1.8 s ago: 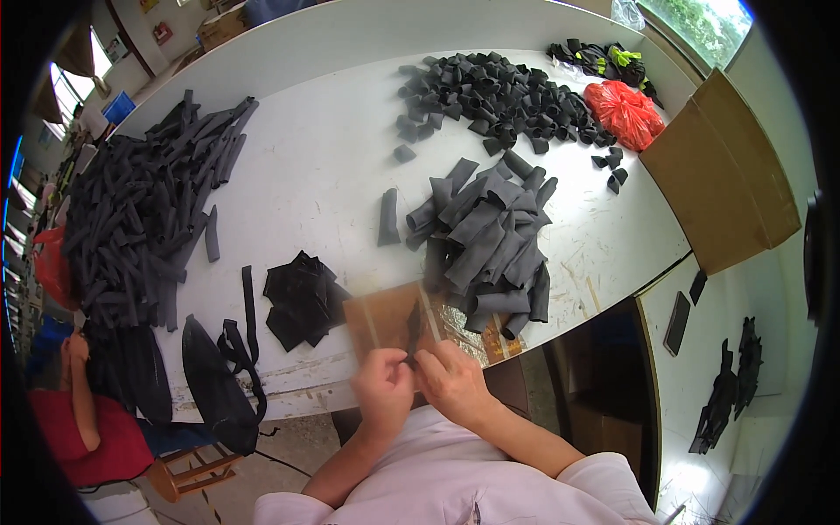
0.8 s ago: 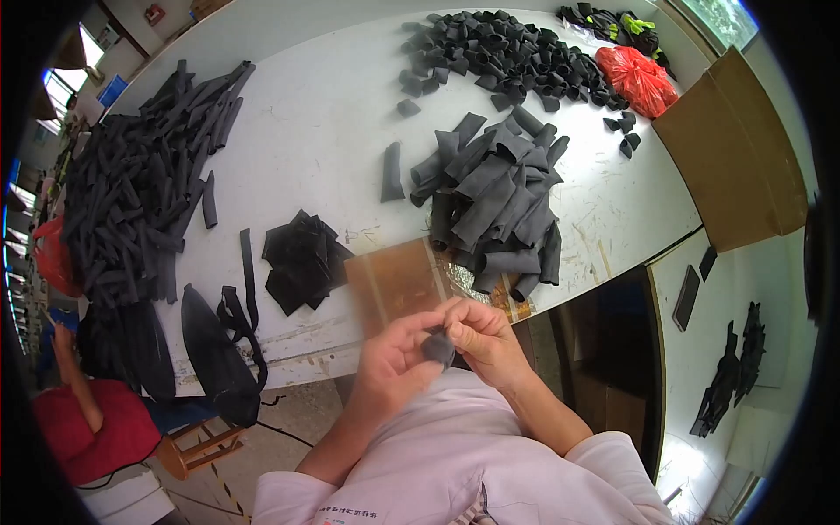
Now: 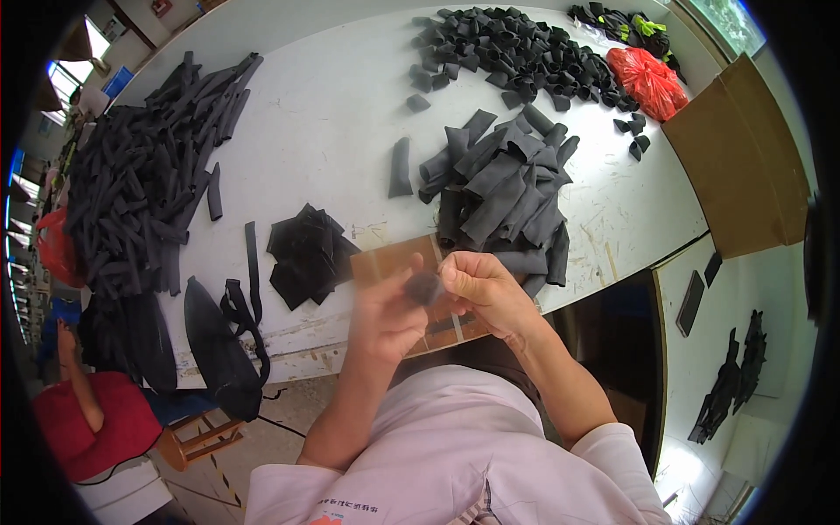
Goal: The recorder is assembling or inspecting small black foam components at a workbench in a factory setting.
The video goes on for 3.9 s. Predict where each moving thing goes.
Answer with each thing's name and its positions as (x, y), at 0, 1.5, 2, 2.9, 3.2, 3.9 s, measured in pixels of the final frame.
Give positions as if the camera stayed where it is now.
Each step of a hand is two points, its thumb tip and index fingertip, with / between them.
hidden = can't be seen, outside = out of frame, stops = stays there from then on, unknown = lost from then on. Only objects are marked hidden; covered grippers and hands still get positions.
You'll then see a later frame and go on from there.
black fabric sleeve: (423, 289) (442, 284) (450, 285) (523, 217) (496, 208) (496, 208)
left hand: (398, 269)/(412, 257) (460, 283)/(451, 277) (466, 293)/(460, 271) (327, 246)/(325, 238) (277, 242)/(271, 238) (370, 335)/(379, 318)
right hand: (442, 264)/(443, 285) (435, 302)/(447, 293) (440, 302)/(441, 286) (497, 247)/(482, 276) (513, 248)/(486, 278) (395, 307)/(395, 310)

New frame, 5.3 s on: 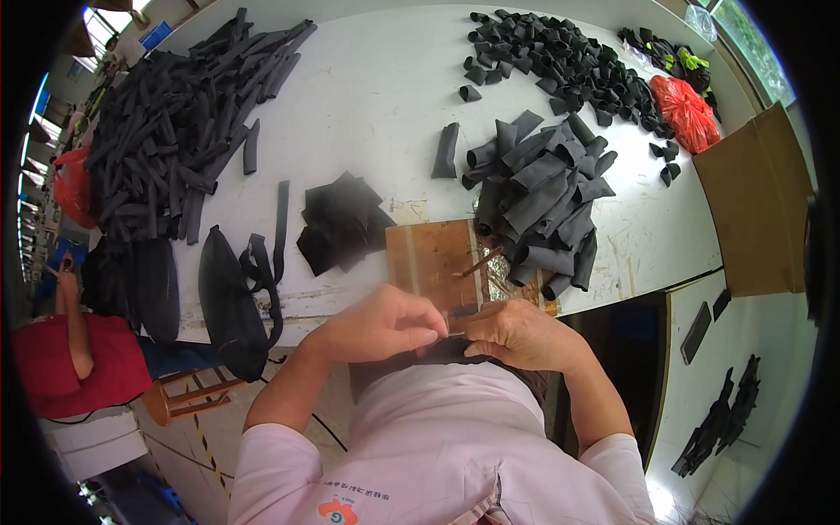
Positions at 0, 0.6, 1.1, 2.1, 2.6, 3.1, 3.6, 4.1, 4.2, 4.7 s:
black fabric sleeve: (449, 345) (448, 350) (460, 361) (429, 331) (438, 296) (437, 294) (432, 288) (444, 305) (437, 284) (450, 281)
left hand: (432, 340)/(440, 339) (427, 341)/(438, 336) (427, 357)/(440, 344) (417, 333)/(424, 325) (432, 311)/(431, 304) (432, 313)/(433, 306) (442, 313)/(438, 308) (439, 310)/(438, 308) (437, 308)/(435, 305) (423, 299)/(424, 286)
right hand: (473, 353)/(477, 343) (470, 352)/(475, 342) (466, 360)/(473, 352) (461, 320)/(472, 307) (448, 315)/(452, 301) (441, 318)/(451, 308) (447, 318)/(451, 300) (451, 314)/(453, 305) (451, 312)/(451, 303) (452, 302)/(452, 311)

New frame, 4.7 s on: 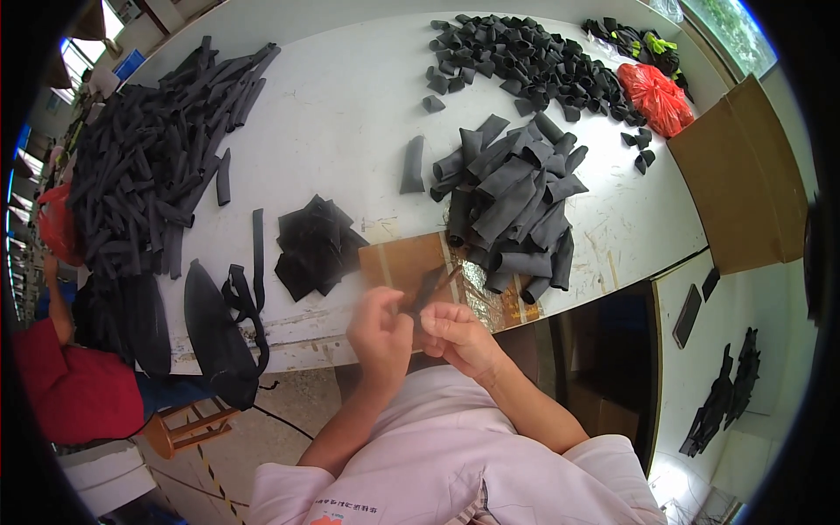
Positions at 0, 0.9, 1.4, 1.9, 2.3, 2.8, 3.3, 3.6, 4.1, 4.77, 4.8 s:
black fabric sleeve: (424, 297) (439, 322) (440, 281) (450, 278) (435, 274) (464, 285) (444, 281) (569, 148) (508, 180) stops
left hand: (400, 316)/(399, 304) (437, 321)/(432, 311) (416, 265)/(435, 252) (441, 283)/(439, 269) (464, 287)/(461, 274) (465, 279)/(470, 268) (415, 269)/(427, 266) (327, 264)/(312, 251) (294, 274)/(287, 262) (314, 301)/(318, 290) (314, 299)/(317, 290)
right hand: (428, 317)/(429, 325) (449, 318)/(460, 313) (457, 268)/(456, 287) (452, 282)/(460, 260) (449, 294)/(459, 288) (451, 296)/(452, 280) (444, 303)/(462, 301) (537, 181)/(515, 230) (450, 308)/(449, 329) (430, 333)/(444, 344) (429, 334)/(443, 345)

